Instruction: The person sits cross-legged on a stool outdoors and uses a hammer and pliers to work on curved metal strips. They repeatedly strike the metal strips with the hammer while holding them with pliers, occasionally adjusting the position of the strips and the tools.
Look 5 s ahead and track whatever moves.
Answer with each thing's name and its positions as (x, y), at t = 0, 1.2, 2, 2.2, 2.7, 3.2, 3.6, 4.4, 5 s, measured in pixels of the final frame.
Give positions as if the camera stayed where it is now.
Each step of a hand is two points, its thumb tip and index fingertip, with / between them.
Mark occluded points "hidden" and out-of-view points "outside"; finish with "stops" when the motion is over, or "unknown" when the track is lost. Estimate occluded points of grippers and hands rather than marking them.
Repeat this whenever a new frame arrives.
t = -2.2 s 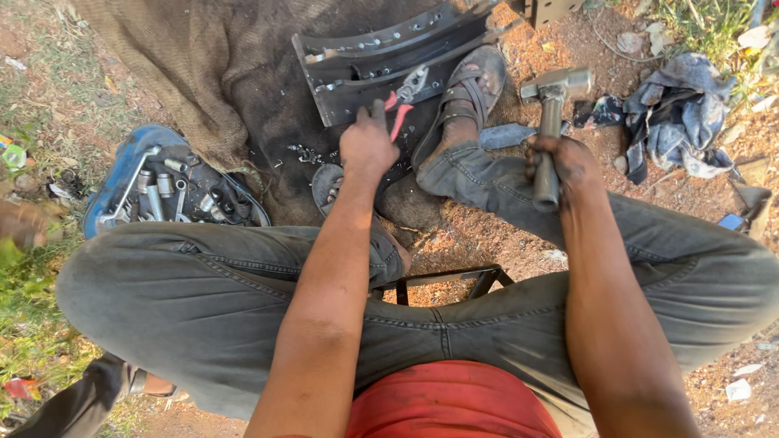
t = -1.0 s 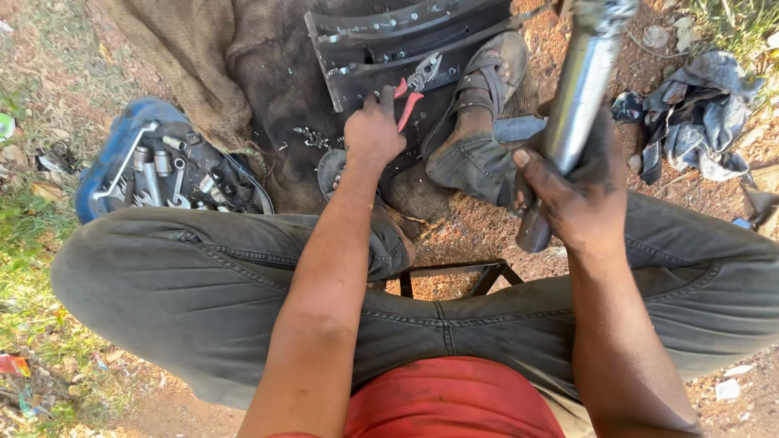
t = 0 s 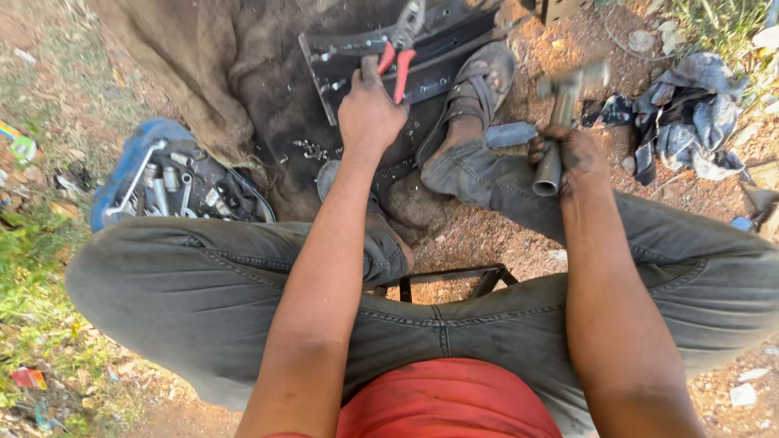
steel hammer: (564, 109) (574, 117) (566, 121) (567, 118) (570, 115) (573, 64) (446, 46) (443, 52) (441, 99)
red-handled pliers: (400, 46) outside (375, 5) (374, 3) outside (377, 3) (377, 7) (370, 13) (372, 13)
left hand: (404, 103)/(375, 67) outside (326, 14)/outside (326, 12)/outside (327, 14)/outside (336, 9)/outside (337, 11)/outside (332, 16)/outside (328, 20)/outside
right hand: (544, 130)/(546, 130) (545, 144)/(548, 144) (541, 148)/(544, 151) (543, 146)/(543, 149) (545, 147)/(551, 149) (521, 137)/(547, 111) (427, 113)/(452, 80) (428, 131)/(461, 98) (416, 155)/(449, 135)

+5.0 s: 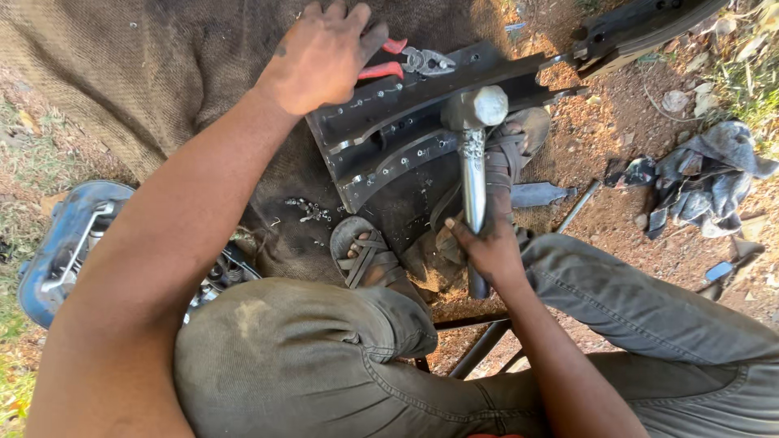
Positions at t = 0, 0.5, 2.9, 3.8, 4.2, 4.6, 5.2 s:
steel hammer: (473, 158) (475, 151) (507, 184) (524, 176) (599, 155) (496, 187) (509, 219)
red-handled pliers: (402, 61) (375, 53) (377, 63) (393, 91) (394, 94) (388, 96) (415, 129)
left hand: (348, 66)/(378, 21) (315, 71)/(342, 20) (324, 81)/(355, 45) (340, 89)/(370, 57) (354, 79)/(374, 63) (339, 93)/(371, 65) (374, 105)/(399, 91)
right hand: (447, 222)/(478, 193) (455, 214)/(481, 185) (485, 266)/(496, 253) (498, 272)/(506, 257) (483, 239)/(499, 214) (479, 270)/(490, 251) (495, 296)/(502, 278)

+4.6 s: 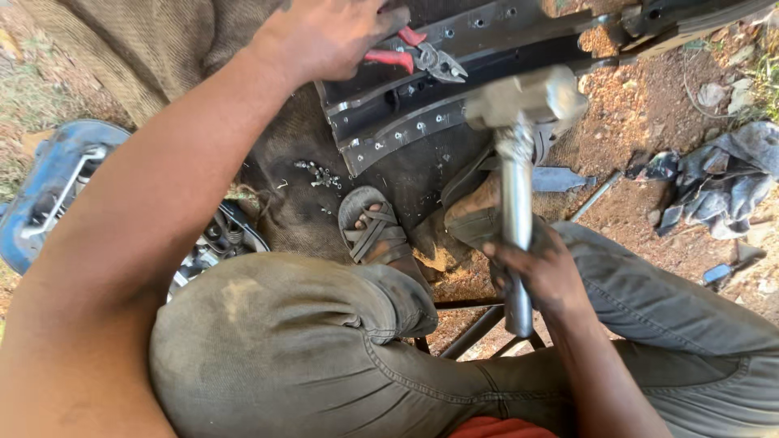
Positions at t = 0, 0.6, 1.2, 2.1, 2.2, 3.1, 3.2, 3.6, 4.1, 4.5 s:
steel hammer: (516, 164) (521, 200) (567, 200) (475, 235) (439, 223) (447, 206) stops
red-handled pliers: (415, 54) (440, 93) (428, 98) (429, 30) (429, 19) (357, 55) (376, 1) (427, 7) outside outside
curved metal brake shoe: (444, 75) (444, 75) (444, 75) (444, 75) (444, 75) (465, 161) (449, 212) (435, 249) (434, 172) (438, 164)
gray perforated brake lining plate: hidden hidden hidden hidden hidden hidden hidden (528, 99) (528, 99) (484, 49)
left hand: (361, 43)/(401, 15) (400, 61)/(429, 49) (404, 67)/(427, 59) unknown
right hand: (489, 247)/(500, 229) (500, 274)/(508, 256) (528, 301)/(536, 279) (474, 303)/(477, 289) (454, 284)/(456, 254) (544, 86)/(563, 48) (489, 137)/(538, 76) (384, 224)/(461, 128) (404, 237)/(441, 141) (505, 61)/(553, 38)

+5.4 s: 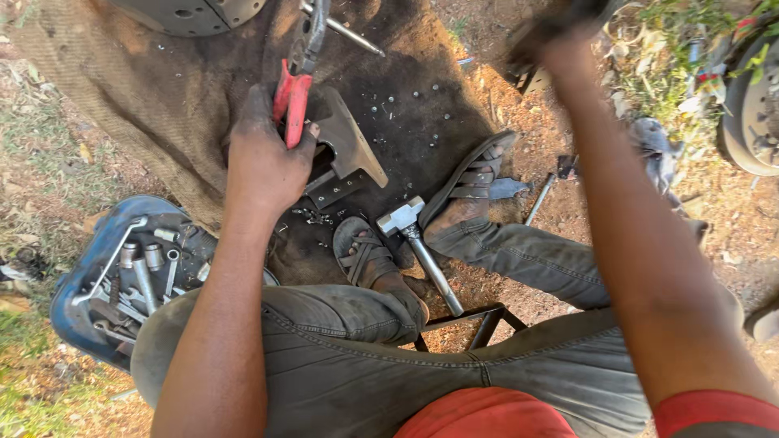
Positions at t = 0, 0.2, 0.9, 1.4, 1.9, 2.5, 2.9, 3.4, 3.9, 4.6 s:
red-handled pliers: (297, 79) (292, 80) (283, 82) (280, 85) (288, 85) (293, 84) (295, 79) (296, 80) (283, 81) (264, 54)
curved metal brake shoe: (338, 148) (338, 146) (336, 144) (332, 140) (334, 142) (337, 141) (336, 136) (339, 141) (329, 144) (400, 119)
left hand: (312, 126)/(281, 99) (310, 127)/(280, 99) (303, 126)/(272, 88) (298, 127)/(265, 85) (302, 127)/(268, 88) (294, 127)/(270, 86) (300, 128)/(273, 89) (304, 132)/(277, 96) (300, 128)/(263, 92) (287, 92)/(244, 60)
right hand: (529, 42)/(534, 37) (459, 98)/(461, 91) (442, 142)/(433, 129) (358, 221)/(369, 209) (386, 134)/(374, 118) (424, 88)/(426, 74) (398, 99)/(391, 87) (384, 119)/(379, 109) (321, 241)/(328, 202) (450, 107)/(466, 93)

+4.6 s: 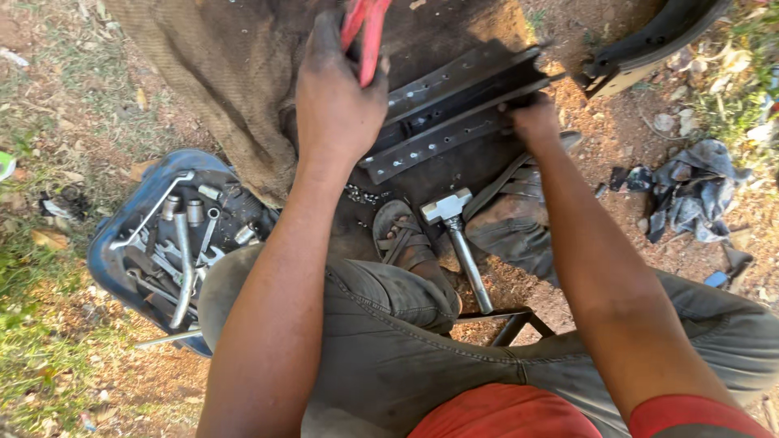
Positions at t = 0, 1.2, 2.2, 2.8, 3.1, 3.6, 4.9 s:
red-handled pliers: (369, 18) (339, 78) (336, 69) (317, 51) (316, 55) (299, 60) (302, 80)
curved metal brake shoe: (448, 112) (449, 127) (420, 77) (419, 106) stops
left hand: (381, 61)/(348, 21) (365, 114)/(329, 104) (374, 96)/(356, 98) (358, 76)/(337, 77) (356, 75)/(350, 92) (353, 79)/(343, 103) (352, 89)/(343, 100)
right hand: (503, 108)/(519, 97) (510, 107)/(526, 102) (424, 6)/outside (465, 159)/(475, 136) (461, 284)/(469, 277) (442, 276)/(455, 271) (474, 280)/(479, 260)

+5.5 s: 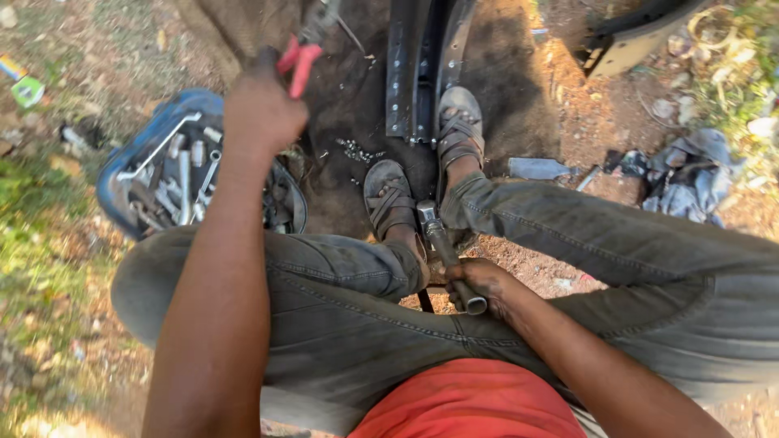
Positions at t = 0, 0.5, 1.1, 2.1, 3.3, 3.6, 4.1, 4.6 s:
steel hammer: (442, 246) (442, 249) (496, 130) (475, 118) (490, 160) (481, 159) (487, 146) (453, 139)
red-handled pliers: (306, 49) (372, 110) (372, 116) (371, 117) (388, 108) (390, 118) stops
left hand: (293, 93)/(278, 64) (350, 142)/(341, 109) (348, 146)/(345, 110) (344, 147)/(346, 114) (357, 147)/(360, 108) stops
right hand: (445, 271)/(445, 273) (440, 272)/(445, 270) (475, 197)/(482, 158) (453, 163)/(476, 137) (469, 206)/(481, 202) (462, 205)/(474, 212) (463, 204)/(478, 189) (441, 193)/(455, 182)

